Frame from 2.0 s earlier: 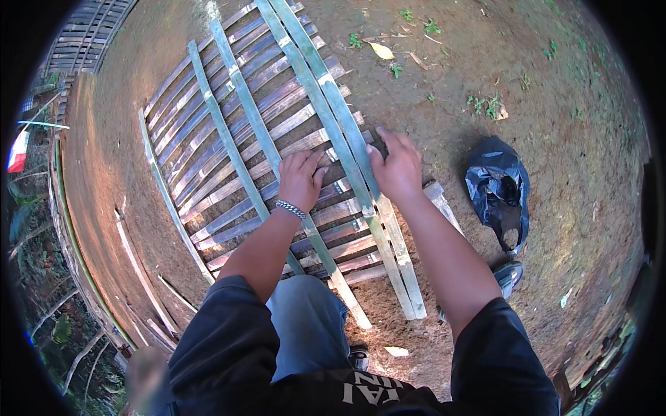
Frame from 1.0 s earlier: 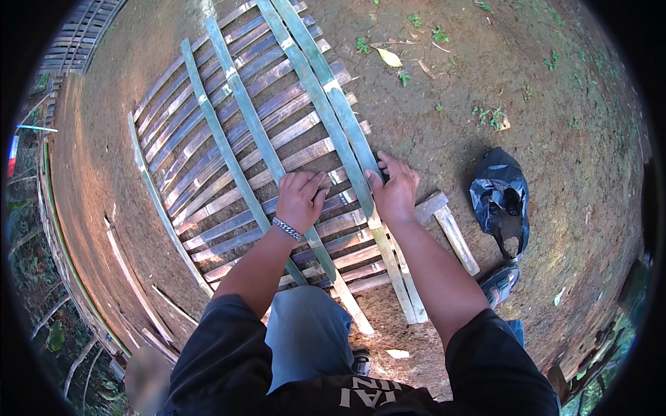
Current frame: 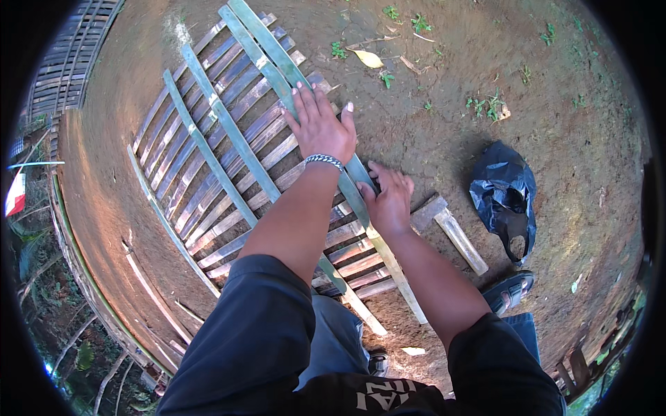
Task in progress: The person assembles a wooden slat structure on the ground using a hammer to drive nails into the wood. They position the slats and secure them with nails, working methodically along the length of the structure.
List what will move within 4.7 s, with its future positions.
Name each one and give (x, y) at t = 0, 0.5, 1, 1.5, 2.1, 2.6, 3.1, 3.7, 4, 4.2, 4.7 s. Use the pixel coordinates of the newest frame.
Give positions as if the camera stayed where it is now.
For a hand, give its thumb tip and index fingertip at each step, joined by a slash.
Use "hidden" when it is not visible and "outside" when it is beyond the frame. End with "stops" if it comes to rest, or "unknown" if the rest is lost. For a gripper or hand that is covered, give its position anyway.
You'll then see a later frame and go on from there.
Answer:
long green bamboo strip: (352, 163) (346, 171) (344, 172) (346, 173) (357, 180) (352, 164) stops
small metal nail: hidden hidden hidden hidden hidden hidden (417, 272) (366, 178) stops
left hand: (346, 107)/(312, 86) (340, 111)/(315, 85) (338, 106)/(312, 82) (335, 106)/(310, 81) (341, 106)/(315, 81) (397, 218)/(391, 189) (412, 274)/(412, 270) (365, 176)/(362, 176) stops
right hand: (362, 186)/(371, 164) (404, 226)/(411, 211) (518, 195)/(517, 188) (502, 183)/(510, 184) (510, 177)/(515, 176) (479, 247)/(480, 247) (422, 274)/(426, 267) (421, 273)/(424, 256) (424, 260)/(426, 245) (421, 249)/(423, 234) (377, 174)/(373, 165)

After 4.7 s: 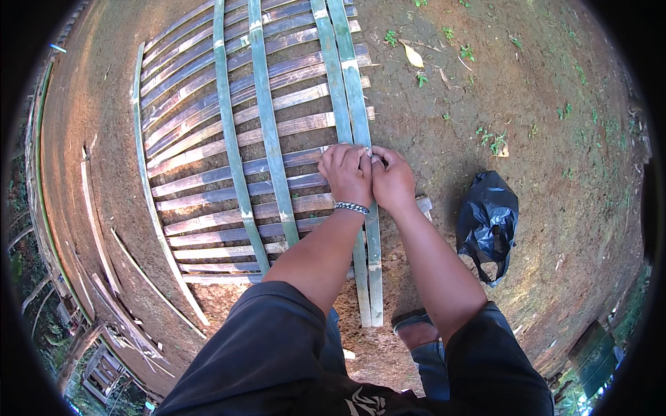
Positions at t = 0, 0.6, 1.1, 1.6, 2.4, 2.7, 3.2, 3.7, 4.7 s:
left hand: (366, 154)/(363, 151) (368, 154)/(365, 151) (367, 153)/(366, 150) (367, 153)/(367, 152) (362, 152)/(360, 151) (347, 152)/(342, 148) (344, 151)/(340, 149) (346, 152)/(340, 149) (235, 165)/(232, 162)
right hand: (377, 158)/(375, 150) (375, 154)/(374, 151) (373, 158)/(374, 152) (429, 244)/(435, 230) (410, 238)/(420, 216) (370, 159)/(377, 143) (364, 157)/(372, 146) stops

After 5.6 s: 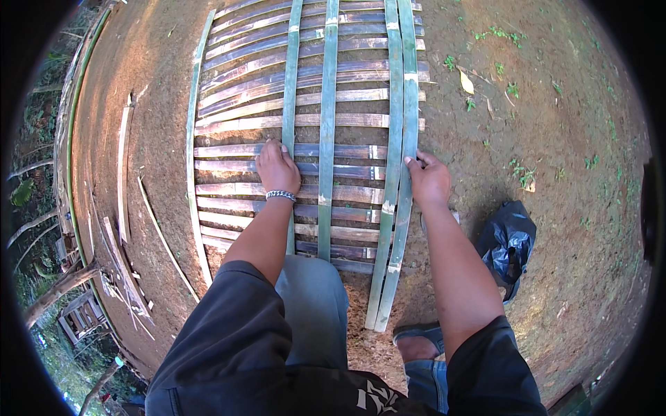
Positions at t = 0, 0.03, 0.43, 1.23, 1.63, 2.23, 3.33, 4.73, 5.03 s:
left hand: (282, 146)/(279, 142) (282, 146)/(279, 142) (283, 149)/(280, 145) (404, 156)/(401, 152) (405, 157)/(404, 153) (398, 156)/(398, 152) (399, 159)/(398, 155) (404, 160)/(402, 156) (406, 161)/(406, 158)
right hand: (408, 161)/(417, 154) (409, 161)/(417, 154) (408, 160)/(417, 154) (407, 160)/(414, 153) (417, 184)/(428, 167) (417, 206)/(424, 192) (409, 167)/(409, 153) (409, 157)/(408, 157) (440, 181)/(443, 174)

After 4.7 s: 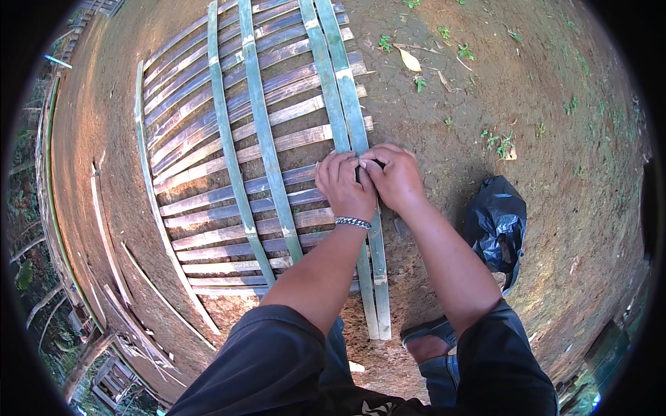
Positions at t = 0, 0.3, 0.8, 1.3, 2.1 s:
hatchet-style hammer with wooden handle: (403, 228) (403, 228) (431, 242) (432, 240) (390, 194)
right hand: (365, 162)/(365, 162) (405, 179)/(406, 171) (440, 281)/(451, 260) (432, 290)/(441, 266) (419, 235)/(421, 208)

